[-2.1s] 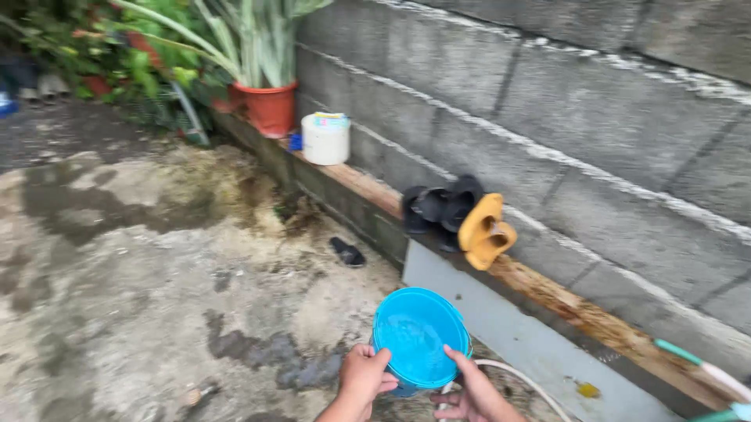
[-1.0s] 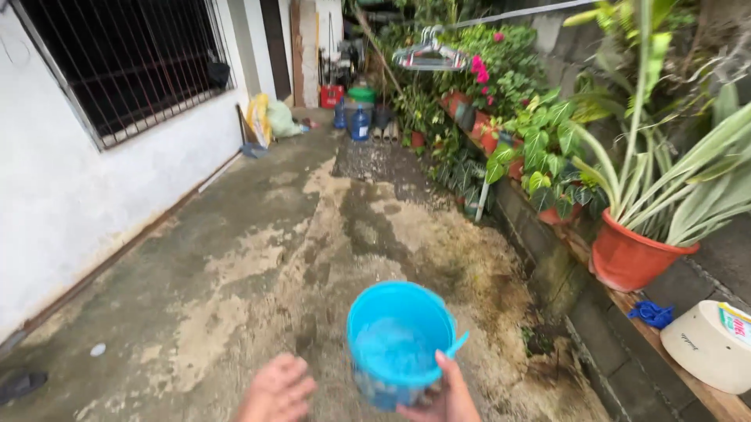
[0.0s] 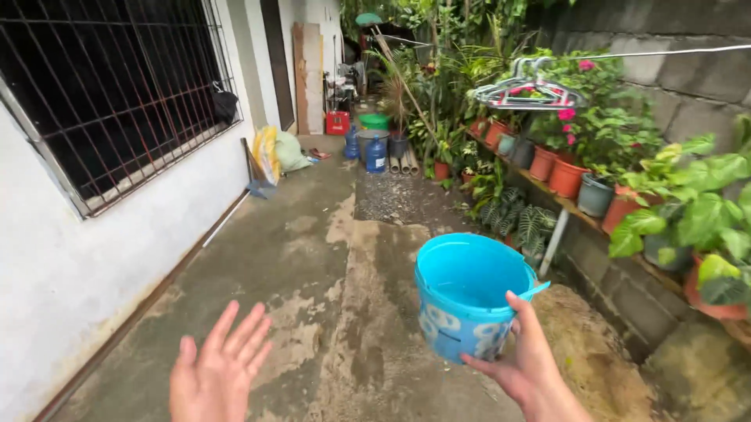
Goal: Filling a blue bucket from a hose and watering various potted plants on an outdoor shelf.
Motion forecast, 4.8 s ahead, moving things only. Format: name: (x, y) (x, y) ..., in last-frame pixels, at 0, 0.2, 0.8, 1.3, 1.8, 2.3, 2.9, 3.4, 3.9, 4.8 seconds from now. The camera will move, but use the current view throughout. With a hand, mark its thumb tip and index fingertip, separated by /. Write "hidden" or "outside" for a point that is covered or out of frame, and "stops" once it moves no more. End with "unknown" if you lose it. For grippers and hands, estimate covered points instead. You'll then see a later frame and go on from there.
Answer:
blue plastic bucket: (472, 293) (430, 240) (334, 153) (310, 136) (320, 119) (343, 114) (360, 106) (358, 98) (351, 89) (369, 95)
left hand: (185, 334)/(239, 304) (180, 260)/(228, 240) (184, 158)/(208, 158) (206, 123)/(223, 128) (242, 111)/(253, 116) (278, 112)/(287, 117) (313, 91)/(321, 97) (327, 91)/(329, 94) (341, 93)/(343, 90) (359, 95)/(359, 95)
right hand: (514, 292)/(497, 303) (458, 232)/(455, 251) (346, 143)/(351, 165) (319, 128)/(324, 146) (326, 111)/(332, 127) (348, 105)/(355, 121) (362, 99)/(368, 113) (362, 93)/(366, 105) (355, 87)/(358, 97) (377, 97)/(380, 102)

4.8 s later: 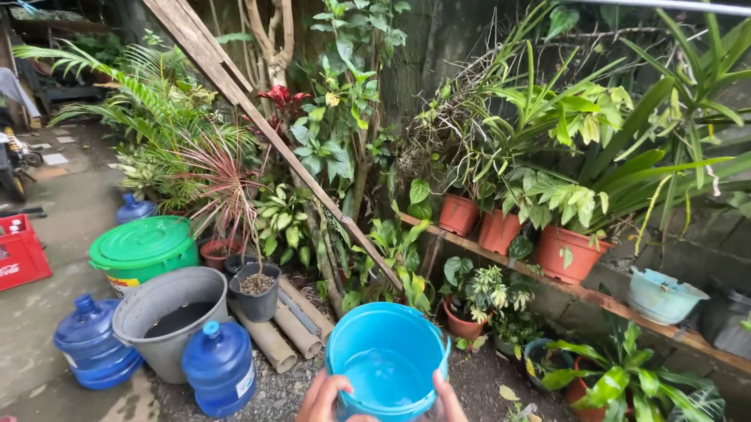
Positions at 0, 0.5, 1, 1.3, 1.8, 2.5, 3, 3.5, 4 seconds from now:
blue plastic bucket: (386, 363) (422, 295) (472, 284) (484, 260) (465, 252) (468, 244) (467, 231) (462, 225) (459, 229)
left hand: (370, 417)/(345, 395) (364, 327)/(335, 292) (340, 265)/(348, 255) (355, 242)/(370, 240) (375, 234)/(375, 229) (388, 234)/(380, 231) (383, 237)/(376, 234) stops
right hand: (439, 368)/(420, 359) (462, 309)/(441, 316) (493, 280)/(498, 296) (503, 258)/(514, 273) (473, 241)/(501, 255) (467, 231)/(498, 243) (464, 221)/(498, 229) (457, 217)/(492, 221) (453, 220)/(488, 224)

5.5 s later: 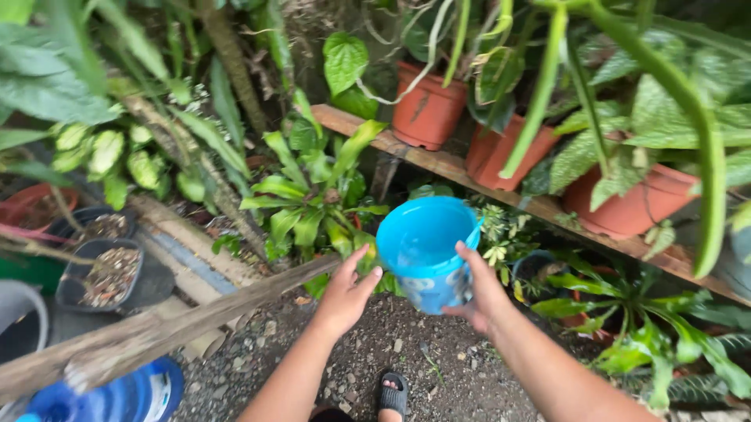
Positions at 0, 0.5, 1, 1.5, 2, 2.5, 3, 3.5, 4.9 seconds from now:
blue plastic bucket: (428, 252) (512, 334) (549, 334) (552, 309) (556, 341) (561, 306) (546, 307) (537, 297) (568, 330)
left hand: (379, 272)/(366, 245) (379, 237)/(390, 223) (375, 245)/(384, 231) (383, 224)/(397, 216) (475, 270)/(480, 240) (516, 317)/(542, 251) (509, 297)/(505, 260) (495, 284)/(483, 245) (439, 197)/(439, 186)
right hand: (463, 245)/(465, 250) (543, 336)/(539, 345) (553, 309)/(591, 362) (586, 315)/(572, 331) (611, 363)/(588, 363) (627, 348)/(586, 323) (584, 336)/(664, 336) (550, 341)/(591, 303) (604, 301)/(611, 290)

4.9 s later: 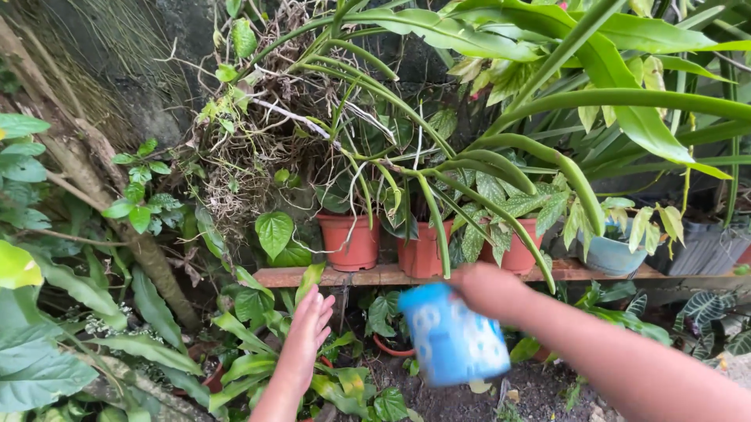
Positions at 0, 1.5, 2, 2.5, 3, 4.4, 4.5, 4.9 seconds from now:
blue plastic bucket: (453, 333) (464, 298) outside (620, 277) (737, 418) hidden hidden hidden
left hand: (314, 298)/(315, 289) (310, 298)/(316, 294) (326, 296)/(335, 291) (347, 297)/(356, 291) (421, 317)/(443, 308) outside outside unknown
right hand: (457, 299)/(457, 289) (479, 279)/(479, 263) (588, 416)/(575, 400) (576, 250)/(587, 248) outside unknown

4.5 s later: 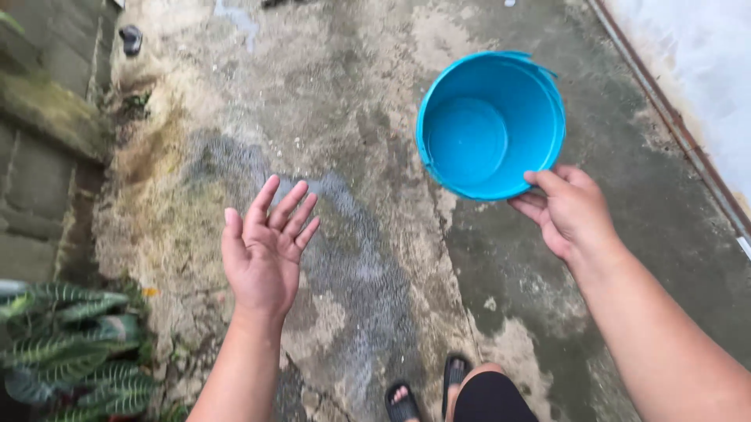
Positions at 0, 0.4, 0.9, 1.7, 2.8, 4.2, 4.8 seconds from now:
blue plastic bucket: (490, 127) (567, 14) outside outside outside outside outside
left hand: (227, 211)/(278, 177) (328, 21)/(352, 13) outside outside outside outside outside
right hand: (533, 175)/(533, 167) (595, 41)/(585, 46) outside outside outside outside outside

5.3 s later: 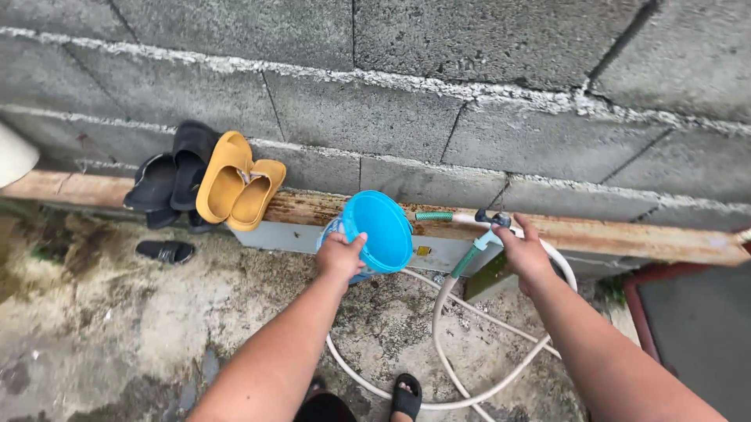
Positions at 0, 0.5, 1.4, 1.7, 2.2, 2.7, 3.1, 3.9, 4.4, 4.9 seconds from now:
blue plastic bucket: (370, 234) (397, 235) (396, 233) (393, 235) stops
left hand: (365, 236)/(350, 243) (380, 238)/(370, 249) (377, 233)/(368, 242) (374, 233)/(364, 243) (373, 245)/(362, 248) stops
right hand: (495, 227)/(516, 216) (477, 215)/(483, 213) (487, 228)/(492, 227) (487, 227)/(492, 226) (489, 226)/(494, 225) (490, 227)/(494, 225) (491, 227)/(494, 225) (503, 225)/(491, 223) (499, 227)/(488, 227) (492, 225)/(487, 225)

